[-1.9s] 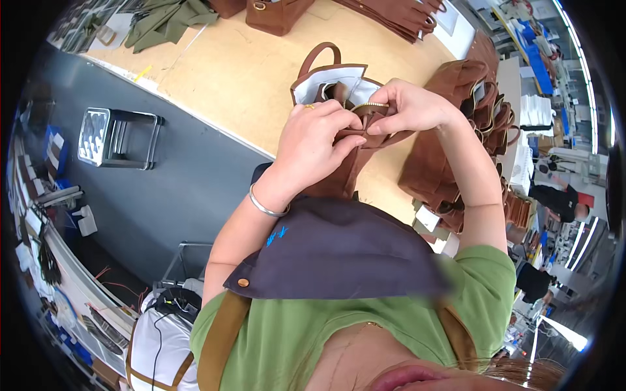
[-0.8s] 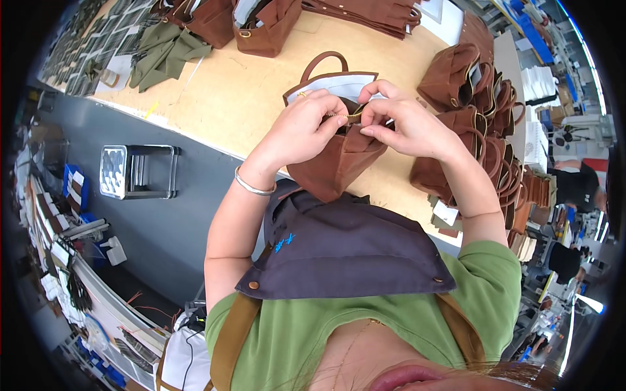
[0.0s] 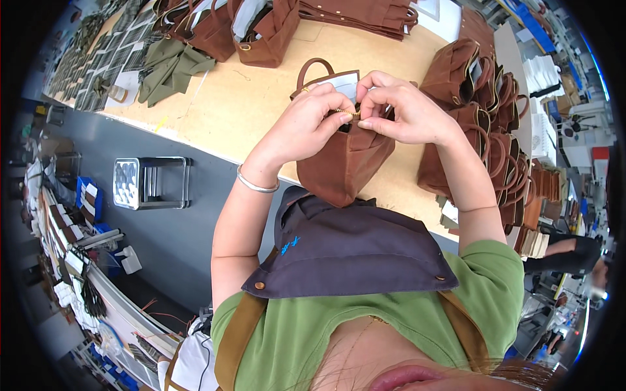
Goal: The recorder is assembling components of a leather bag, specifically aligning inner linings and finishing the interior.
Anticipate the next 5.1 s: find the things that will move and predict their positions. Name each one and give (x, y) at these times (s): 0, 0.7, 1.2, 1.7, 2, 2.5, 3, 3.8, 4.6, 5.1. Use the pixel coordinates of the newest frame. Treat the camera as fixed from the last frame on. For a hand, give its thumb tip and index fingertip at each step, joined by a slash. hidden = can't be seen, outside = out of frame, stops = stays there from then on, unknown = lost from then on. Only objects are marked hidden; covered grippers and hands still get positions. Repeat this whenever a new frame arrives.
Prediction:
brown leather handbag with zippered lining: (344, 140) (345, 143) (343, 144) (343, 142) (351, 142) (359, 145) (357, 145) (349, 145) (329, 149) (303, 118)
left hand: (346, 116)/(346, 114) (346, 119)/(346, 113) (343, 120)/(344, 117) (346, 124)/(342, 117) (355, 126)/(343, 112) (375, 142)/(367, 136) (377, 141)/(365, 140) (360, 134)/(351, 131) (281, 127)/(286, 120) (310, 148)/(316, 131)
right hand: (365, 127)/(371, 121) (363, 124)/(370, 118) (360, 123)/(366, 117) (361, 121)/(357, 107) (374, 117)/(371, 92) (385, 125)/(377, 100) (381, 123)/(375, 98) (368, 119)/(352, 90) (353, 141)/(329, 114) (367, 130)/(363, 132)

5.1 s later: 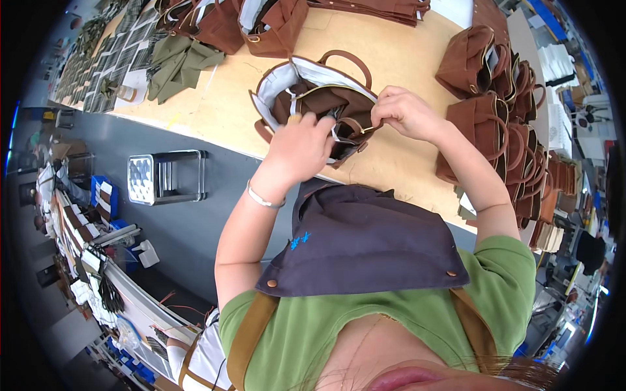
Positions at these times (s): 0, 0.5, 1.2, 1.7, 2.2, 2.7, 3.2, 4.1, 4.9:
brown leather handbag with zippered lining: (318, 109) (322, 109) (320, 112) (342, 138) stops
left hand: (326, 140)/(332, 123) (327, 135)/(324, 118) (330, 156)/(326, 151) (322, 151)/(314, 139) (308, 139)/(302, 122) (311, 143)/(303, 137) (309, 148)/(302, 141) (319, 141)/(315, 131) (322, 140)/(314, 135)
right hand: (384, 121)/(380, 123) (352, 146)/(348, 138) (345, 147)/(344, 142) (344, 135)/(338, 133) (340, 130)/(331, 124) (331, 102)/(328, 102) (417, 51)/(409, 48) (343, 131)/(337, 129) (346, 136)/(339, 135)

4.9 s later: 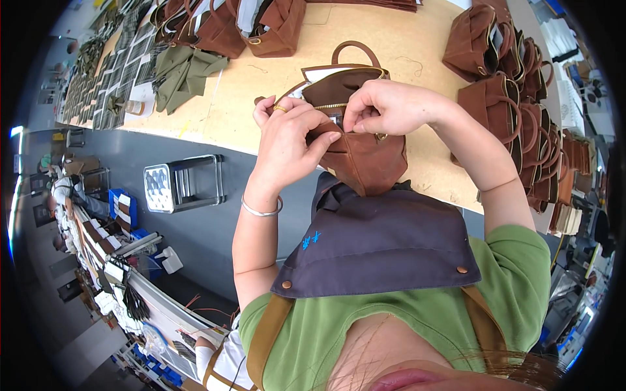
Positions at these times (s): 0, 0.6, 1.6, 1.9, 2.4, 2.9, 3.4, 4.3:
left hand: (334, 137)/(326, 132) (332, 138)/(327, 131) (329, 124)/(320, 122) (330, 125)/(320, 123) (330, 124)/(319, 123) (334, 123)/(321, 124) (333, 120)/(322, 122) (324, 128)/(325, 125)
right hand: (357, 130)/(351, 130) (351, 138)/(354, 136) (344, 114)/(342, 114) (344, 115)/(342, 115) (344, 114)/(347, 113) (349, 115)/(351, 112) (352, 119)/(352, 114) (342, 143)/(353, 134)

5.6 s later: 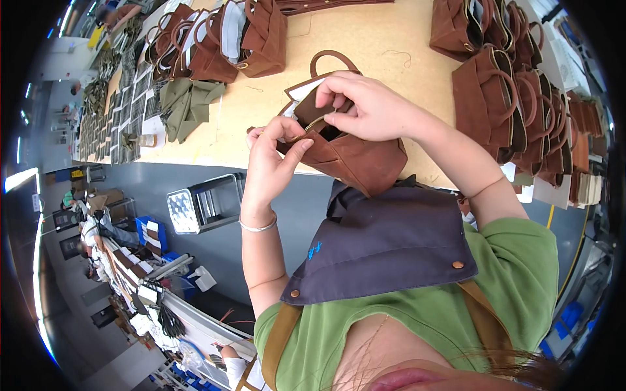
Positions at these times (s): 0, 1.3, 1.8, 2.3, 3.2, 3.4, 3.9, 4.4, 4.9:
brown leather handbag with zippered lining: (347, 140) (347, 139) (343, 140) (334, 141) (334, 150) (335, 150) (333, 151) stops
left hand: (309, 142)/(303, 135) (313, 137)/(307, 131) (304, 138)/(302, 133) (297, 141)/(290, 129) (328, 161)/(332, 151) (328, 160)/(331, 152) (321, 159)/(319, 152) (311, 149)/(308, 148) (307, 152)/(306, 146)
right hand: (329, 122)/(323, 111) (326, 118)/(329, 116) (341, 139)/(337, 125) (350, 148)/(347, 129) (338, 131)/(341, 133) (338, 133)/(340, 133) (338, 137)/(340, 137) (334, 132)/(333, 132) (347, 129)/(348, 125)

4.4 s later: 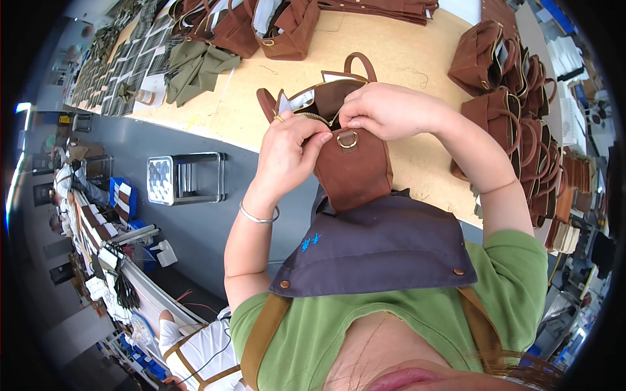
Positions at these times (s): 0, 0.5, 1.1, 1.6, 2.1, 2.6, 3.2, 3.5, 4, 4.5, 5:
brown leather handbag with zippered lining: (345, 142) (344, 141) (342, 125) (360, 106) (361, 110) (363, 130) (351, 139) stops
left hand: (327, 137)/(324, 136) (321, 139)/(322, 133) (268, 138)/(275, 120) (332, 167)/(336, 146) (350, 154)/(354, 148) (363, 141)/(361, 137) (351, 141)/(342, 136) (350, 145)/(338, 140) (355, 140)/(340, 142) stops
right hand: (353, 126)/(350, 127) (365, 127)/(367, 124) (374, 90)/(372, 83) (397, 87)/(383, 67) (376, 146)/(367, 137) (379, 116)/(383, 110) (365, 121)/(359, 120) (366, 125)/(359, 125) (371, 125)/(360, 128) stops

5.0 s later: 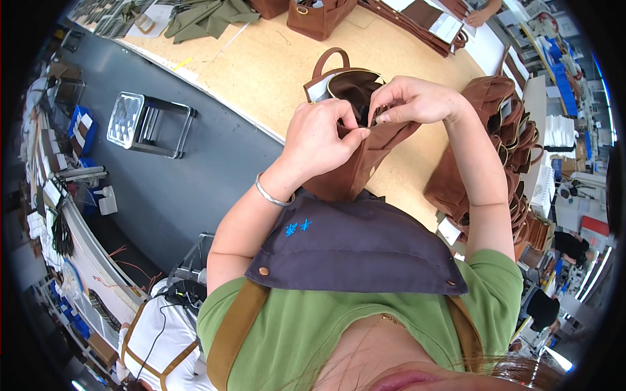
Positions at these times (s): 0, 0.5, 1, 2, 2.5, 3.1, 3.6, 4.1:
left hand: (362, 134)/(347, 132) (362, 134)/(354, 125) (355, 123)/(352, 113) (363, 116)/(355, 117) (364, 120)/(356, 120) (362, 131)/(357, 122) (358, 126)/(357, 124) (358, 123)/(356, 124)
right hand: (382, 125)/(371, 127) (380, 125)/(371, 128) (369, 112)/(363, 111) (378, 109)/(371, 108) (373, 120)/(371, 110) (377, 115)/(376, 108) stops

